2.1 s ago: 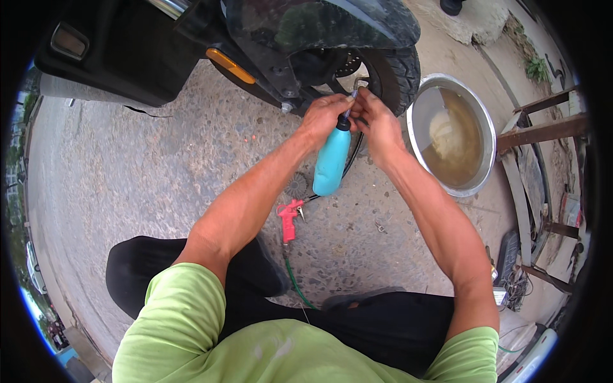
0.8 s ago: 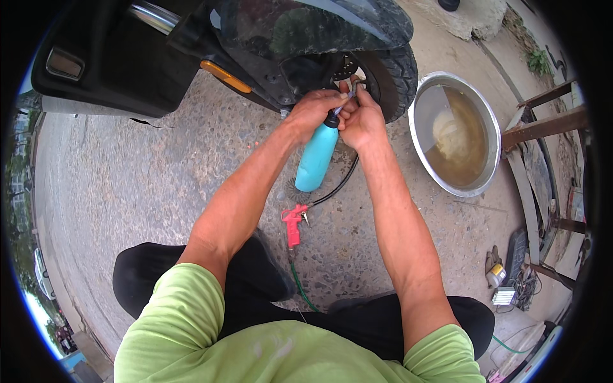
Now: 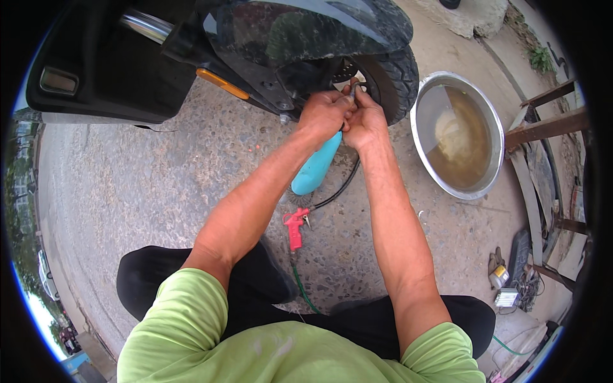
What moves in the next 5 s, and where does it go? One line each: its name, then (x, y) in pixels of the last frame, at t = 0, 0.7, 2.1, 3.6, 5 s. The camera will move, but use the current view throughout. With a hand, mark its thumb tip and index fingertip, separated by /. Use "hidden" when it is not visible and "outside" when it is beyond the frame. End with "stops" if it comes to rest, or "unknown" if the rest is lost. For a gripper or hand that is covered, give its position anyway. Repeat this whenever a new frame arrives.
turquoise tire sealant bottle: (317, 161) (316, 161) (298, 161) stops
left hand: (349, 98)/(355, 109) (351, 95)/(353, 107) (307, 178)/(266, 160) (313, 179)/(297, 174) (311, 182)/(293, 173)
right hand: (359, 86)/(352, 80) (358, 88)/(350, 81) (338, 132)/(294, 132) (326, 121)/(286, 134) (328, 121)/(294, 135)

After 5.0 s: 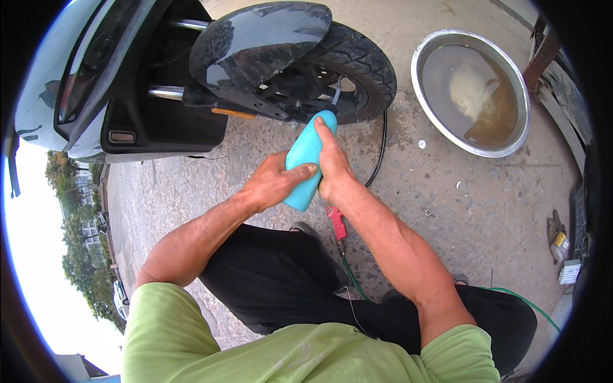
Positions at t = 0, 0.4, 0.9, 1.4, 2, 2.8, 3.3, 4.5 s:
turquoise tire sealant bottle: (307, 157) (308, 155) (309, 154) (309, 152) (313, 160) (313, 160) (317, 157) (351, 143)
left hand: (314, 168)/(307, 166) (313, 161)/(299, 159) (318, 160)/(305, 160) (318, 161)/(306, 158) (310, 148)/(322, 165) (325, 163)/(320, 173) (330, 164)/(324, 172) (345, 88)/(351, 95)
right hand: (320, 116)/(303, 136) (315, 109)/(309, 128) (318, 109)/(307, 132) (317, 109)/(306, 130) (327, 110)/(310, 131) (316, 112)/(311, 133) (318, 111)/(313, 133) (340, 134)/(352, 125)

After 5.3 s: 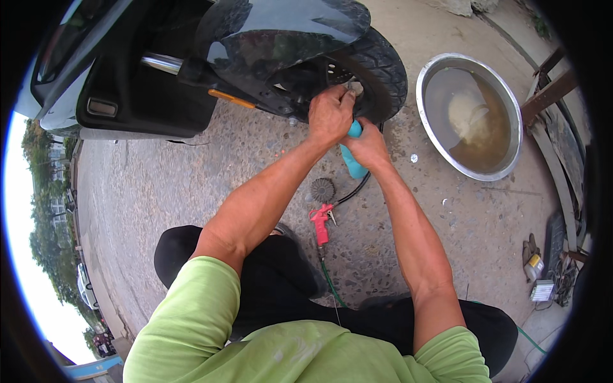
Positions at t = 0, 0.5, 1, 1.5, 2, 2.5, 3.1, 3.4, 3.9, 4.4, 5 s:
turquoise tire sealant bottle: (353, 149) (355, 140) (369, 145) (421, 176) (429, 180) stops
red tire inflator gun with gauge and hose: (321, 216) (321, 216) (321, 216) (321, 216) (321, 223) (312, 221) (303, 232) (322, 230) (323, 250) (331, 244) (333, 242)
left hand: (350, 92)/(348, 100) (356, 105)/(361, 109) (374, 138)/(379, 120) (357, 169)/(353, 164) (364, 180)/(361, 174) (342, 201)/(341, 197) (321, 207)/(317, 206) (326, 199)/(326, 200) (340, 115)/(346, 134) (352, 107)/(356, 125) (353, 104)/(359, 122)
right hand: (338, 138)/(351, 126) (343, 140)/(348, 117) (366, 160)/(367, 134) (421, 192)/(428, 171) (430, 195)/(437, 170) (434, 197)/(439, 171) (348, 246)/(357, 229) (323, 247)/(329, 244) (322, 270)/(337, 270) (325, 257)/(339, 261) (328, 256)/(340, 259)

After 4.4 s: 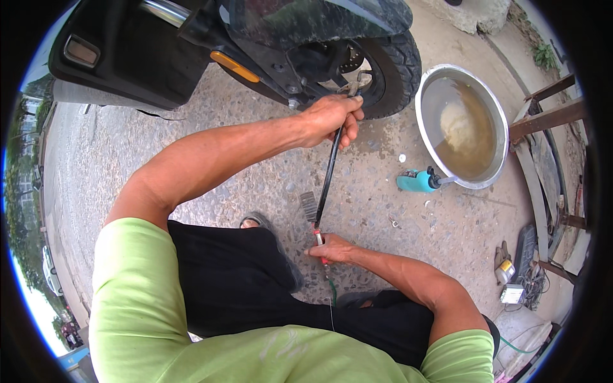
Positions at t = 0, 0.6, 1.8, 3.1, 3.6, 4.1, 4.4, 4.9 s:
turquoise tire sealant bottle: (418, 181) (418, 181) (418, 181) (405, 158) (390, 130) (384, 147) (346, 168) (313, 170)
left hand: (358, 99)/(359, 118) (359, 96)/(361, 115) (308, 135)/(301, 150) (393, 193)/(405, 152) (387, 172)/(387, 135) (382, 186)/(384, 147) (346, 198)/(344, 164) (327, 192)/(316, 175)
right hand: (306, 251)/(318, 255) (308, 250)/(320, 253) (322, 264)/(335, 258) (398, 184)/(398, 155) (448, 132)/(442, 120) (435, 147)/(430, 139) (414, 152)/(408, 141) (352, 107)/(344, 109)

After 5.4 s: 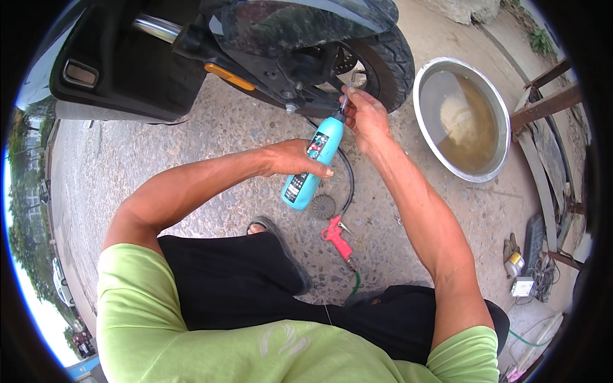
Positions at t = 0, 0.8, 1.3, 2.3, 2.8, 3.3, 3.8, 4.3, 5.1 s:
turquoise tire sealant bottle: (314, 162) (315, 158) (312, 156) (310, 151) (312, 154) (309, 154) (319, 155) (331, 161) (335, 162)
left hand: (331, 178)/(319, 170) (334, 174)/(320, 164) (333, 171)/(318, 161) (327, 135)/(317, 107) (352, 89)/(345, 76) (354, 70)/(358, 83) (355, 69)/(359, 81) (353, 75)/(358, 77) (356, 70)/(360, 79)

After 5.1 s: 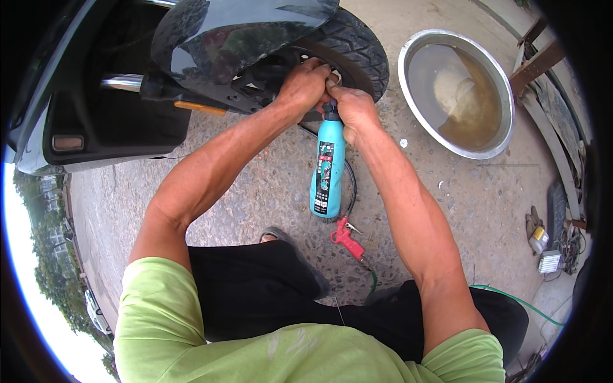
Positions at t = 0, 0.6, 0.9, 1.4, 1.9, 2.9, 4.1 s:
turquoise tire sealant bottle: (328, 166) (316, 165) (295, 167) (278, 163) (280, 163) (280, 162) (285, 160)
left hand: (327, 68)/(334, 75) (329, 120)/(307, 103) (317, 173)/(300, 169) (297, 158)/(272, 164) (292, 161)/(279, 162) (295, 162)/(286, 165) (298, 157)/(291, 162)
right hand: (328, 81)/(320, 92) (329, 75)/(318, 84) (329, 86)/(314, 97) (289, 104)/(278, 122) (287, 106)/(279, 128) (292, 103)/(277, 126) (301, 97)/(285, 122)

